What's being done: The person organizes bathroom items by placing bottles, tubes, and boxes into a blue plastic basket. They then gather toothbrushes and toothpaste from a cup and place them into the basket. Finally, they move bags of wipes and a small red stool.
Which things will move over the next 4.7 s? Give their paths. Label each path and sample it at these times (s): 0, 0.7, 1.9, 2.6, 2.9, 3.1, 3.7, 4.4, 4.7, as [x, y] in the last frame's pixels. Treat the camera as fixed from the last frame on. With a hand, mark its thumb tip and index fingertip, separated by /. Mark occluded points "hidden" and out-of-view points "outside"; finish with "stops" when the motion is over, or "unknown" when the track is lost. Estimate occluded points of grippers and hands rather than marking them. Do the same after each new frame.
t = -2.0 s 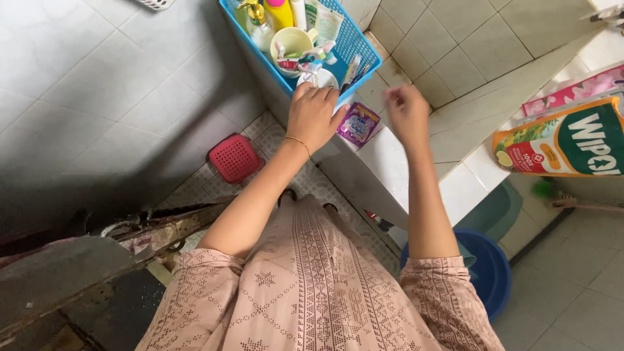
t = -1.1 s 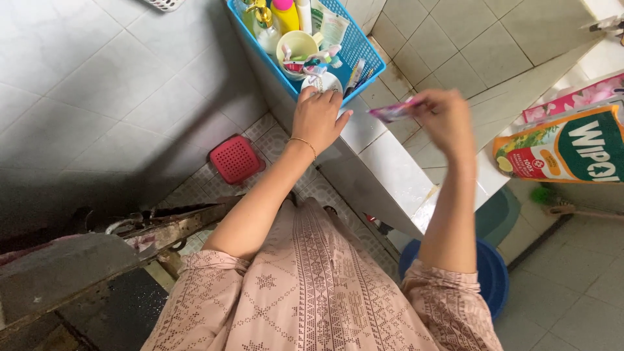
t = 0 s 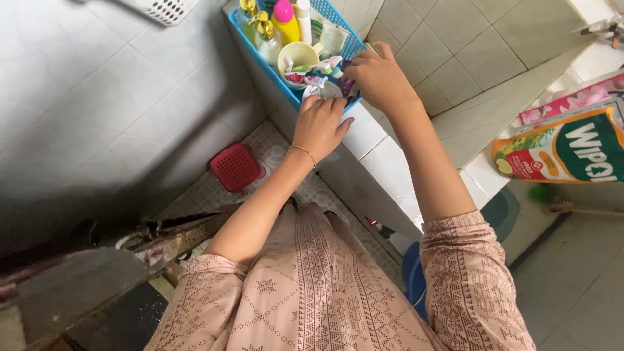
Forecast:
purple sachet: [346, 78] [500, 220] stops
blue plastic basket of toiletries: [302, 55] [302, 55] [300, 61] [377, 122] [438, 182] [452, 196] [440, 204] [437, 211] [437, 211]
green and orange Wipol pouch: [562, 149] [562, 149] [562, 149] [562, 149] [562, 149] [562, 149] [562, 149] [558, 159] [550, 157]
left hand: [352, 117]/[344, 105] [402, 129]/[408, 128] [244, 35]/[233, 10] [336, 100]/[328, 79] [404, 165]/[400, 143] [419, 186]/[417, 167] [399, 178]/[407, 170] [607, 141]/outside [579, 127]/[600, 127]
right hand: [365, 76]/[355, 83] [401, 134]/[396, 124] [340, 112]/[376, 91] [432, 184]/[456, 166] [498, 249]/[520, 230] [514, 264]/[533, 245] [526, 271]/[539, 250] outside [610, 164]/[621, 164]

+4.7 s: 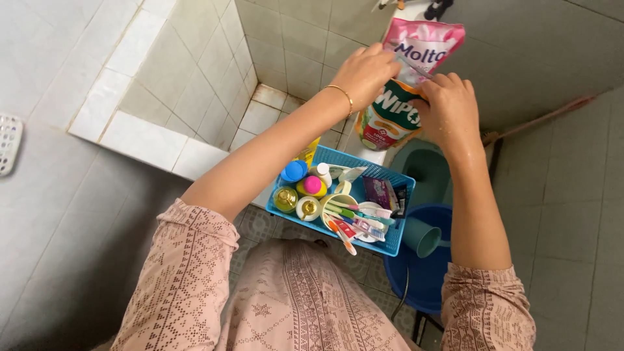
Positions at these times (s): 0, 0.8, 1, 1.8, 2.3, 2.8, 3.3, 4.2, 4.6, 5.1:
green and orange Wipol pouch: [392, 113] [298, 75] [234, 59] [100, 63] [96, 68] [71, 19] [64, 67] stops
white floral Giv pouch: [411, 76] [411, 76] [411, 76] [411, 76] [411, 76] [411, 76] [411, 76] [404, 99] [380, 83] [243, 41]
left hand: [379, 84]/[390, 77] [241, 52]/[235, 56] [151, 37]/[152, 45] outside outside [11, 17]/outside [285, 25]/[277, 16] [397, 72]/[410, 71] [361, 55]/[372, 58] [211, 7]/[225, 10]
right hand: [414, 101]/[421, 97] [287, 24]/[290, 35] [205, 0]/[207, 15] [40, 12]/[33, 15] [29, 22]/[7, 16] [58, 6]/outside [328, 39]/[340, 38] [427, 85]/[434, 91] [397, 63]/[400, 61] [247, 8]/outside

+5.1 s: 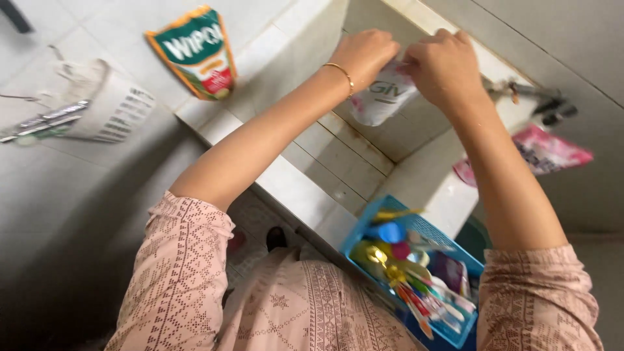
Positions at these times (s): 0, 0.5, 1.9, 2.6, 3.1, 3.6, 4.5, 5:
white floral Giv pouch: [382, 94] [274, 41] [245, 35] stops
pink Molto pouch: [541, 154] [541, 154] [541, 154] [524, 161] [519, 150] [416, 64] [273, 5] [284, 17]
left hand: [368, 57]/[380, 64] [259, 13]/[265, 21] [437, 59]/[434, 49] [527, 135]/[522, 134] [508, 115]/[502, 118] [403, 28]/[406, 30] outside unknown
right hand: [401, 69]/[414, 65] [293, 11]/[291, 16] [436, 57]/[444, 48] [573, 157]/[579, 141] [563, 126]/[564, 127] [452, 30]/[447, 27] outside unknown

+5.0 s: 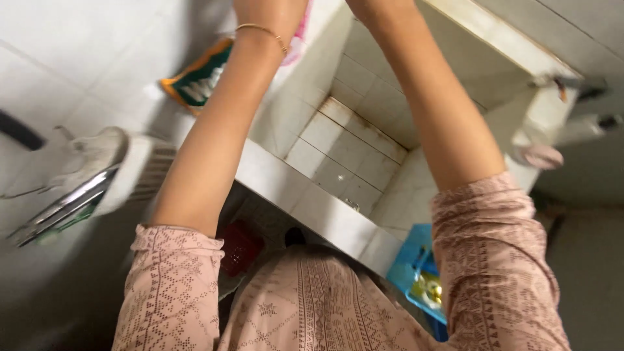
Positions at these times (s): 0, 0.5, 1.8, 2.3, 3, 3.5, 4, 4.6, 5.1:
blue plastic basket of toiletries: [421, 278] [421, 278] [439, 275] [441, 266] [292, 179] [271, 169] [258, 169] [237, 176] [237, 176]
pink Molto pouch: [289, 33] [284, 49] stops

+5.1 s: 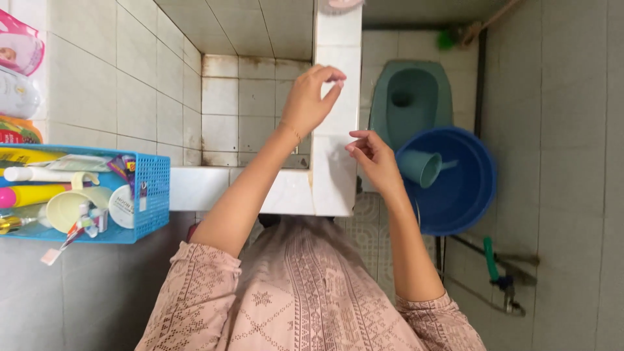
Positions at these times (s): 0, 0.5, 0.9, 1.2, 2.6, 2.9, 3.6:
red scrub brush: hidden [354, 173] [354, 173] [354, 173] [371, 204] [392, 200] [351, 68]
dark steel wool scourer: hidden [365, 174] [365, 174] [365, 174] [376, 186] [403, 164] [342, 39]
left hand: [340, 85]/[344, 79] [386, 137]/[395, 135] [385, 224]/[394, 215] [359, 221]/[363, 209] [379, 223]/[377, 210] [395, 219]/[403, 211] [334, 87]/[341, 92]
right hand: [351, 149]/[351, 135] [386, 156]/[385, 148] [377, 201]/[374, 196] [360, 212]/[359, 208] [378, 196]/[372, 188] [402, 174]/[403, 171] [357, 45]/[352, 41]

